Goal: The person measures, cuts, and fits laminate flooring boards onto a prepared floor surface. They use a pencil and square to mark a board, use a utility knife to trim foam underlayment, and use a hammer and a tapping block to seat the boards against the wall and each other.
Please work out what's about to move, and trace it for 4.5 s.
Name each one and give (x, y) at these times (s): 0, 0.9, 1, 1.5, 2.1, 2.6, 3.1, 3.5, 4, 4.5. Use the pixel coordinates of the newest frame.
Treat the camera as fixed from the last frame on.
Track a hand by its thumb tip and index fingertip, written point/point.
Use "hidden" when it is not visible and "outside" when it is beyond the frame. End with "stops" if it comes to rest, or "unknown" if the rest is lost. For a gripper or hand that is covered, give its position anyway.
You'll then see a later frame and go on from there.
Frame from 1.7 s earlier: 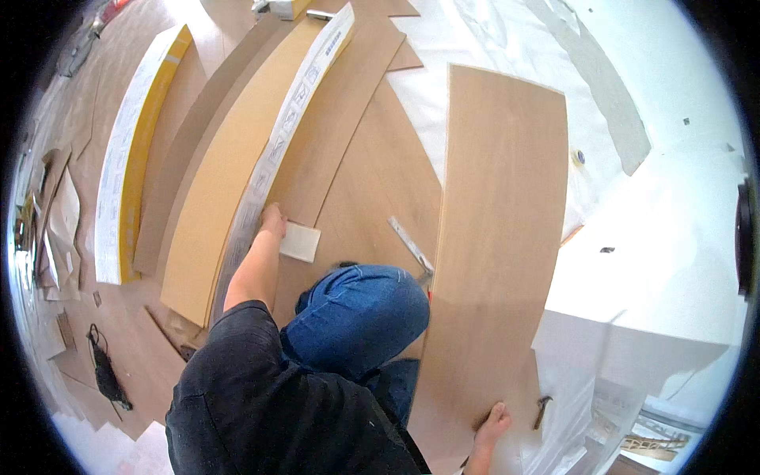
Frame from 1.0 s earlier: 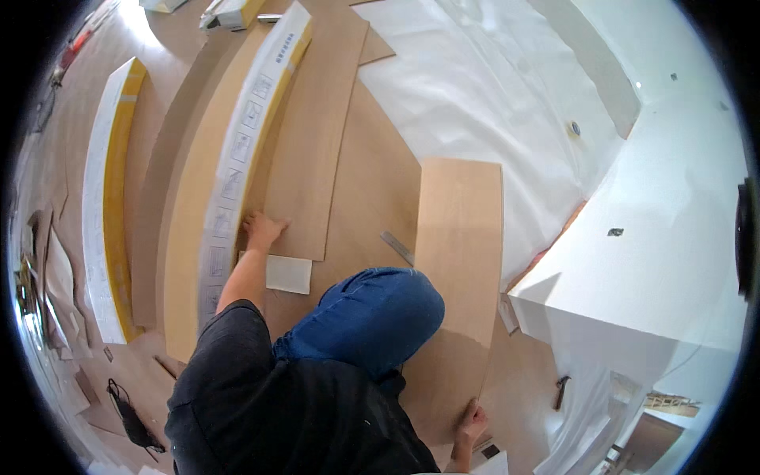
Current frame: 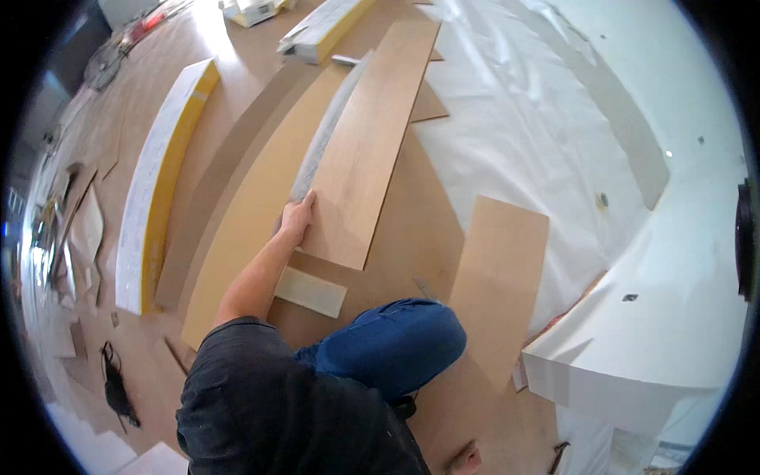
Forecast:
long light oak laminate plank: (489, 323) (457, 354) (464, 346) (433, 349) (456, 320) (455, 320) (433, 319) (439, 320) (433, 314) (424, 286)
shorter oak laminate plank: (370, 142) (146, 205) (155, 199) hidden hidden hidden hidden hidden hidden (131, 226)
steel try square: (424, 289) (424, 289) (424, 289) (424, 289) (424, 289) (403, 324) (363, 354) stops
red pencil: (456, 365) (456, 365) (456, 365) (456, 365) (456, 365) (456, 365) (465, 438) (488, 456) (489, 429) (485, 396)
green utility knife: hidden hidden hidden hidden hidden (423, 359) (416, 382) (420, 389) stops
left hand: (314, 191)/(320, 204) (160, 275)/(158, 284) (161, 263)/(155, 267) (380, 289)/(379, 298) (435, 262)/(435, 264) (431, 263)/(433, 264) (403, 266)/(406, 269) (405, 261)/(398, 269) (389, 261)/(383, 265) (378, 244)/(372, 228)
right hand: (476, 440)/(468, 441) (494, 426)/(490, 435) (498, 417)/(495, 424) (480, 314)/(476, 324) (386, 380)/(396, 373) (402, 357)/(423, 350) (380, 391)/(396, 381) (423, 410)/(433, 414) (424, 393)/(429, 390) (475, 398)/(472, 394)

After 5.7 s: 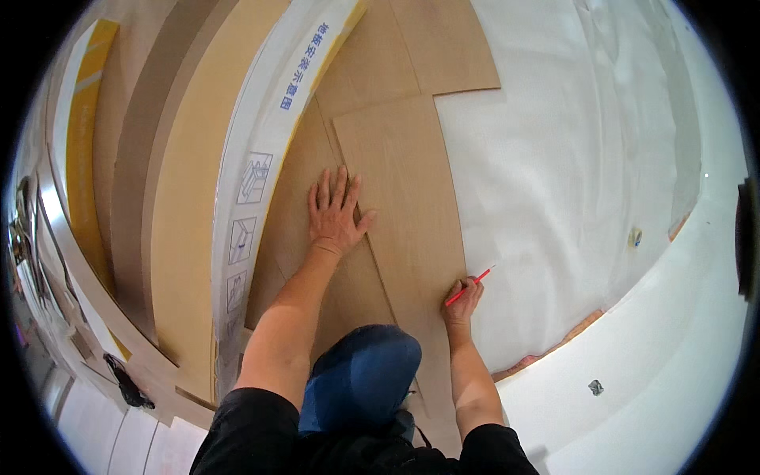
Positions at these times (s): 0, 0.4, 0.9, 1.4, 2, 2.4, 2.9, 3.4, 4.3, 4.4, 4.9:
long light oak laminate plank: (422, 261) (418, 274) (423, 279) (429, 284) (427, 277) (427, 297) (423, 299) (426, 297) (429, 290) (436, 304) (441, 352)
red pencil: (469, 286) (467, 301) (469, 306) (472, 305) (460, 298) (456, 264) (430, 414) (422, 404) (423, 402) (425, 405) (425, 398)
left hand: (371, 213)/(356, 174) (367, 224)/(358, 189) (368, 229)/(358, 195) (372, 227)/(364, 199) (355, 220)/(349, 187) (339, 160)/(333, 130) (342, 172)/(332, 137) (366, 266)/(371, 228) (367, 271)/(378, 235) (374, 287)/(385, 257) (343, 349)/(356, 348)
right hand: (458, 282)/(464, 279) (457, 290)/(462, 289) (458, 294)/(464, 293) (463, 294)/(466, 293) (454, 292)/(460, 288) (442, 274)/(452, 269) (429, 403)/(433, 402) stops

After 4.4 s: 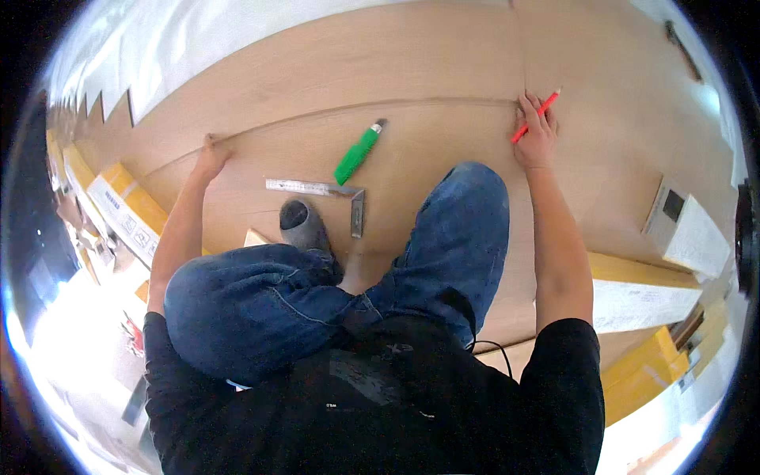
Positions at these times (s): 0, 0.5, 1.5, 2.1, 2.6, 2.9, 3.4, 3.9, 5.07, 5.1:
long light oak laminate plank: (309, 65) (282, 77) (278, 76) (278, 76) (322, 66) (334, 66) (345, 61) (313, 68) (169, 135) (169, 137)
steel try square: (329, 190) (324, 189) (293, 163) hidden hidden hidden hidden hidden hidden hidden
red pencil: (537, 115) (525, 111) (522, 108) (543, 111) (527, 114) (525, 113) (523, 113) (524, 112) (197, 109) (198, 111)
left hand: (231, 152)/(211, 139) (281, 203)/(290, 186) (255, 171)/(258, 168) (235, 221)/(231, 221) (240, 151)/(220, 133) (239, 152)/(219, 134) (240, 154)/(220, 135) (254, 161)/(234, 135) (165, 162)/(156, 174) (166, 161)/(157, 174)
right hand: (518, 113)/(518, 96) (509, 109)/(512, 92) (510, 108)/(513, 90) (523, 103)/(530, 91) (507, 108)/(520, 99) (501, 104)/(515, 97) (499, 104)/(512, 97) (511, 100)/(515, 93) (205, 121)/(190, 114) (205, 121)/(191, 114)

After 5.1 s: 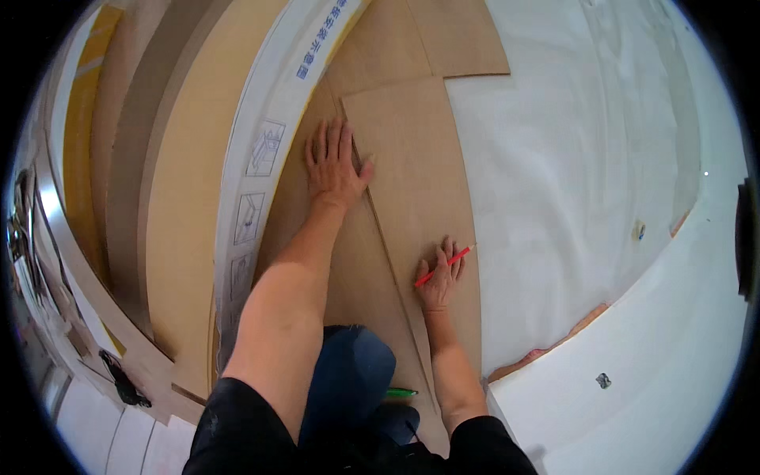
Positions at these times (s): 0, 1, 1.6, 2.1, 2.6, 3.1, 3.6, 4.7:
long light oak laminate plank: (430, 243) (427, 250) (425, 258) (437, 332) stops
steel try square: hidden hidden hidden (293, 350) (293, 350) (293, 371) hidden (456, 412)
red pencil: (443, 266) (447, 274) (430, 251) (398, 386) (443, 418) (399, 428) (388, 446) (426, 416)
green utility knife: (400, 393) (400, 393) (400, 393) (386, 383) (439, 410) (399, 422) (384, 421) (384, 421)
left hand: (369, 158)/(346, 124) (368, 172)/(346, 135) (352, 152)/(334, 117) (333, 141)/(314, 108) (264, 336)/(251, 315) (274, 345)/(260, 325) (311, 397)/(311, 376) (411, 386)/(422, 384)
right hand: (425, 260)/(440, 247) (423, 272)/(434, 262) (413, 251)/(424, 243) (392, 392)/(395, 381) (431, 410)/(443, 411) (395, 417)/(404, 419) (389, 438)/(396, 442) (424, 407)/(432, 408)

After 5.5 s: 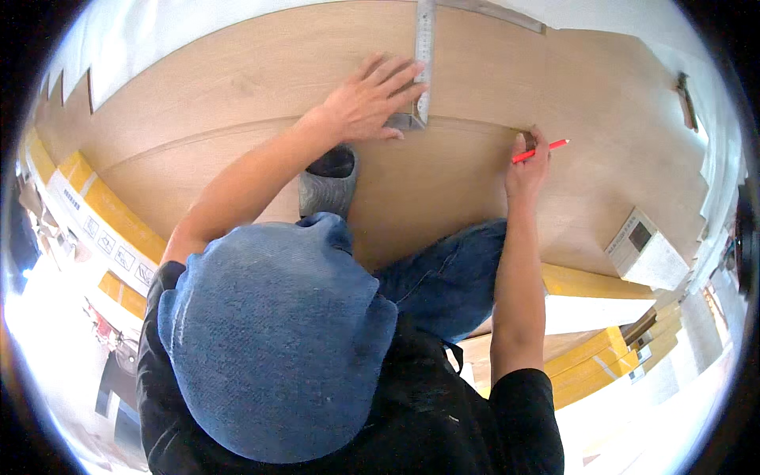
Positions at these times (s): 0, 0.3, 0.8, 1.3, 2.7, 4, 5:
steel try square: (424, 77) (419, 77) (419, 76) (406, 80) (417, 2) hidden hidden
left hand: (400, 131)/(424, 87) (396, 131)/(420, 85) (393, 130)/(418, 85) (373, 139)/(386, 116) (396, 4)/outside outside outside

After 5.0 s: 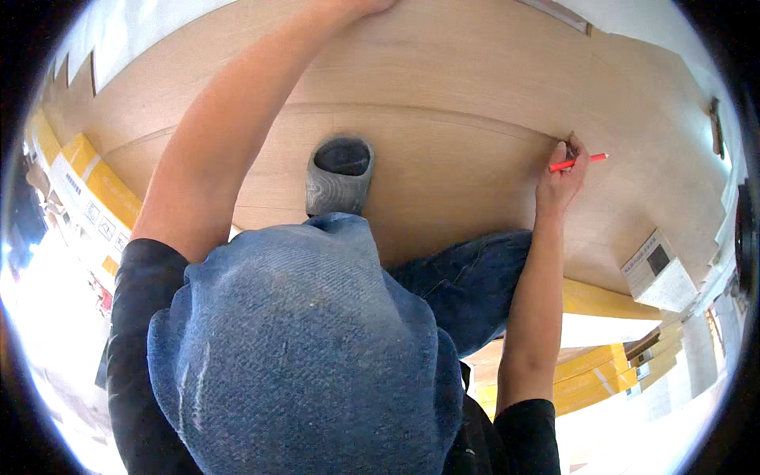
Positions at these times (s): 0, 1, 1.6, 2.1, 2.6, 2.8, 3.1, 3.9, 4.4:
steel try square: hidden hidden hidden hidden hidden outside (435, 61) (436, 62) (442, 63)
red pencil: (578, 162) (527, 17) (524, 19) (528, 20) (566, 128) (580, 248) (560, 272) (555, 264) (538, 191)
left hand: outside outside outside outside outside (403, 17)/outside (388, 120)/(397, 97) (408, 119)/(436, 68) (415, 126)/(443, 70)
right hand: (561, 144)/(574, 137) outside outside (484, 2)/outside (541, 101)/(543, 97) (571, 224)/(577, 221) (554, 252)/(557, 250) (550, 239)/(555, 238) (523, 164)/(527, 156)

